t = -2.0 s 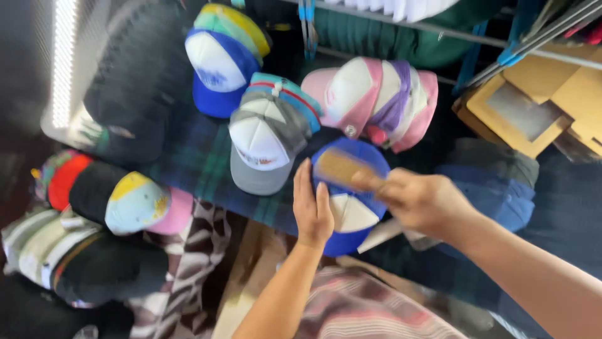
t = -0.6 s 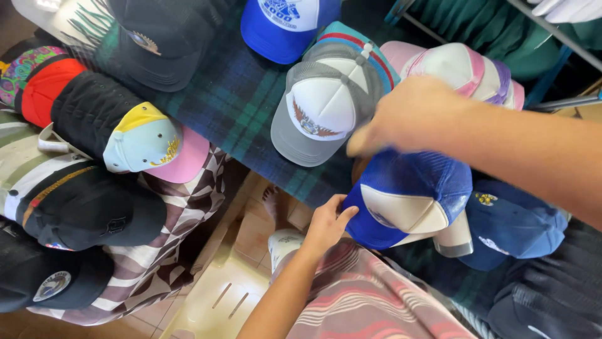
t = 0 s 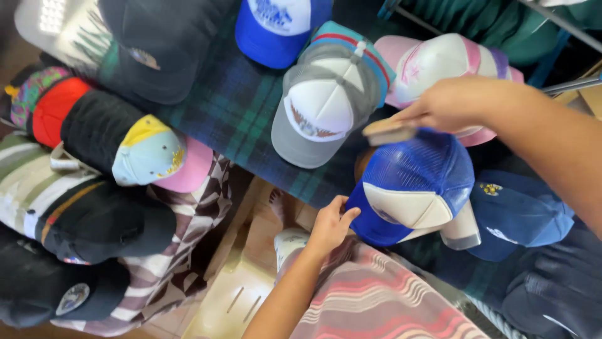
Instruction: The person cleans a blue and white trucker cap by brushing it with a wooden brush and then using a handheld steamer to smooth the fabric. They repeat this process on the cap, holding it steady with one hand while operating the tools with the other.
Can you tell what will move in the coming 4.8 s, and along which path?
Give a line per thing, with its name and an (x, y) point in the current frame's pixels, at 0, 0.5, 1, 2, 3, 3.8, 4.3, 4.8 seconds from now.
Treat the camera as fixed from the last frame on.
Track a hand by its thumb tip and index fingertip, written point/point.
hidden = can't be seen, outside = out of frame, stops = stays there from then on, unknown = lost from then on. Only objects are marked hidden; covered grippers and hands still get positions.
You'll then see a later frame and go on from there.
blue and white trucker cap: (410, 188) (400, 188) (463, 201) (456, 198) (440, 204) (439, 209) (450, 211) (451, 213)
wooden brush: (395, 129) (442, 237) (457, 157) (469, 167) (368, 269) (373, 239) (419, 222) (365, 244)
left hand: (358, 209)/(352, 206) (356, 209)/(349, 206) (472, 175)/(478, 148) (456, 173)/(472, 147) (459, 188)/(486, 160) (468, 176)/(481, 166) (464, 148)/(490, 150) (476, 179)/(484, 179)
right hand: (413, 125)/(394, 123) (450, 259)/(444, 248) (456, 176)/(464, 159) (461, 194)/(475, 172) (355, 294)/(370, 278) (350, 260)/(374, 249) (405, 250)/(416, 229) (345, 261)/(358, 253)

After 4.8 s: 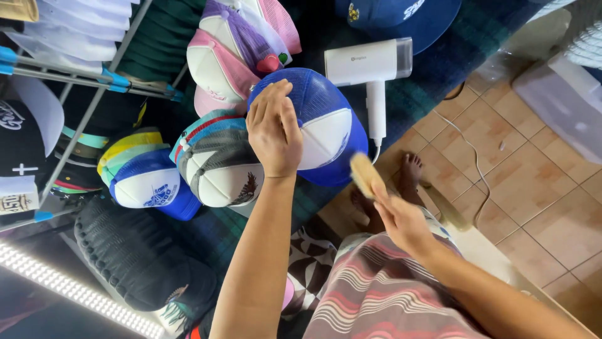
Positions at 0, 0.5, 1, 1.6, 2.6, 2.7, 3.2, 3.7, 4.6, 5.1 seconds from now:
wooden brush: (370, 181) (361, 97) (368, 182) (440, 179) (401, 206) (363, 179) (358, 194) (337, 152) (364, 174) (359, 92)
left hand: (283, 100)/(290, 85) (296, 94)/(287, 74) (294, 96)/(285, 74) (294, 98)/(284, 76) (294, 100)/(284, 76) (294, 100)/(284, 77) (293, 99)/(283, 76) (287, 104)/(281, 77) stops
right hand: (379, 207)/(374, 192) (366, 123)/(369, 96) (392, 204)/(368, 189) (453, 205)/(439, 181) (406, 239)/(405, 206) (372, 199)/(377, 167) (371, 227)/(365, 198) (347, 184)/(342, 159) (385, 188)/(374, 186) (359, 120)/(357, 85)

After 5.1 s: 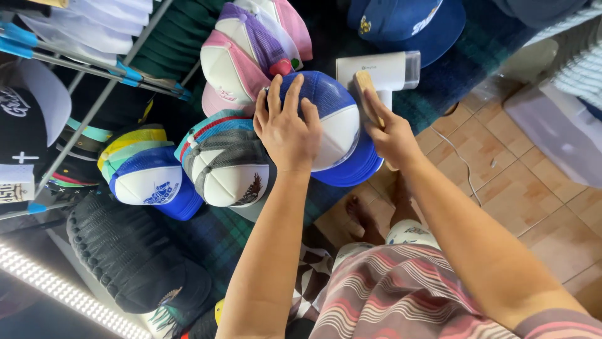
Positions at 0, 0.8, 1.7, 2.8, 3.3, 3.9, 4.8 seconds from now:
blue and white trucker cap: (334, 128) (332, 127) (329, 107) (324, 127) (321, 142) (327, 139) (326, 146)
wooden brush: (369, 99) (458, 101) (458, 63) stops
white handheld steamer: (382, 73) (382, 73) (374, 63) (306, 40) (244, 84) (252, 80) (238, 127)
left hand: (302, 102)/(299, 78) (305, 104)/(300, 77) (303, 96)/(299, 73) (313, 134)/(281, 124) (318, 137)/(263, 140) (317, 138)/(258, 142) (315, 146)/(265, 154)
right hand: (368, 125)/(368, 91) (456, 106)/(452, 99) (375, 108)/(385, 112) (370, 67)/(355, 43) (311, 95)/(291, 51) (320, 88)/(288, 53) (301, 104)/(269, 80)

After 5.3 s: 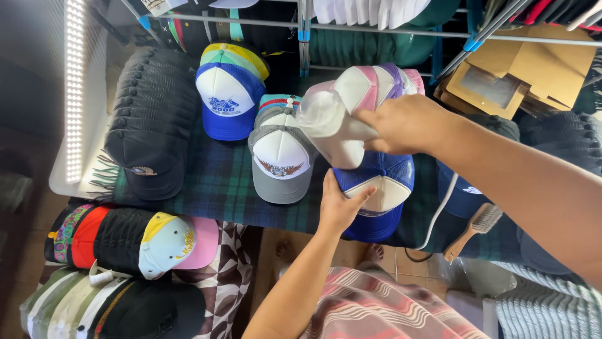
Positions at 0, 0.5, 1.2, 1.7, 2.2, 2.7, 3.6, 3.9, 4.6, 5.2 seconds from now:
blue and white trucker cap: (376, 193) (374, 196) (375, 183) (380, 182) (380, 182) (393, 188) (388, 190) (388, 181) (389, 183) (389, 186)
white handheld steamer: (333, 129) (294, 150) (336, 102) (435, 112) (449, 193) (459, 174) (433, 158) (465, 172) (444, 210) (442, 217)
left hand: (378, 185)/(331, 165) (368, 190)/(329, 192) (368, 191)/(329, 172) (369, 189)/(338, 155) (378, 177)/(337, 149) (387, 151)/(387, 130) (372, 151)/(377, 131) stops
right hand: (367, 147)/(364, 121) (323, 148)/(321, 143) (365, 108)/(367, 99) (459, 137)/(458, 117) (449, 222)/(456, 212) (459, 213)/(477, 193) (441, 204)/(453, 173) (460, 207)/(464, 214) (439, 240)/(439, 240) (438, 247)/(435, 251)

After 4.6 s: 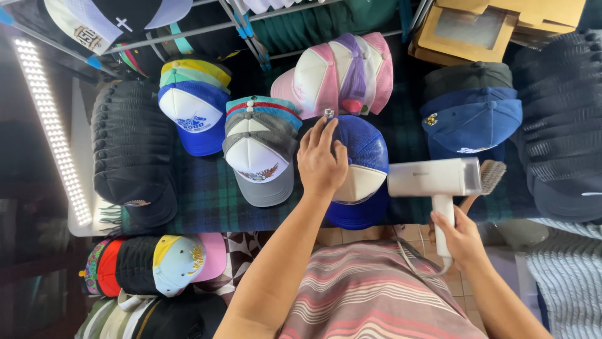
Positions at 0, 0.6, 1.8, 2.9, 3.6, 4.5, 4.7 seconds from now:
white handheld steamer: (435, 181) (432, 189) (402, 229) (324, 242) (398, 235) (421, 210) (395, 215)
left hand: (336, 144)/(335, 120) (337, 143)/(335, 121) (338, 142)/(337, 120) (354, 142)/(337, 116) (349, 145)/(337, 119) stops
right hand: (433, 214)/(435, 213) (432, 222)/(430, 226) (412, 262)/(406, 247) (340, 257)/(339, 235) (415, 249)/(414, 237) (415, 249)/(419, 228) (404, 250)/(409, 231)

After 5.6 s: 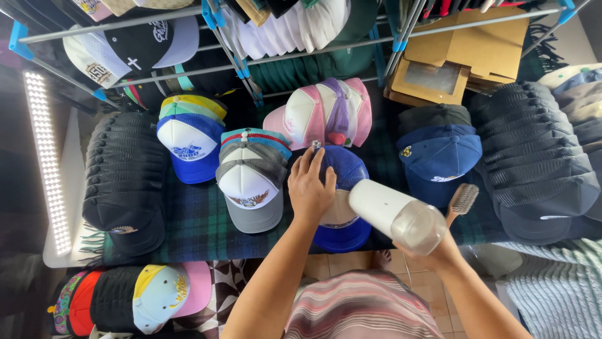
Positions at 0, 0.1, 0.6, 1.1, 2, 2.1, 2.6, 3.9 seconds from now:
blue and white trucker cap: (340, 196) (342, 183) (340, 193) (342, 195) (344, 191) stops
white handheld steamer: (396, 216) (374, 229) (392, 222) (403, 231) (384, 256) (373, 263) (317, 266) (419, 217)
right hand: (398, 246)/(399, 235) (387, 254)/(388, 245) (392, 246)/(390, 242) (404, 253)/(404, 250) (398, 268)/(398, 258) (393, 267)/(385, 261) (326, 281)/(331, 264) (401, 232)/(404, 235)

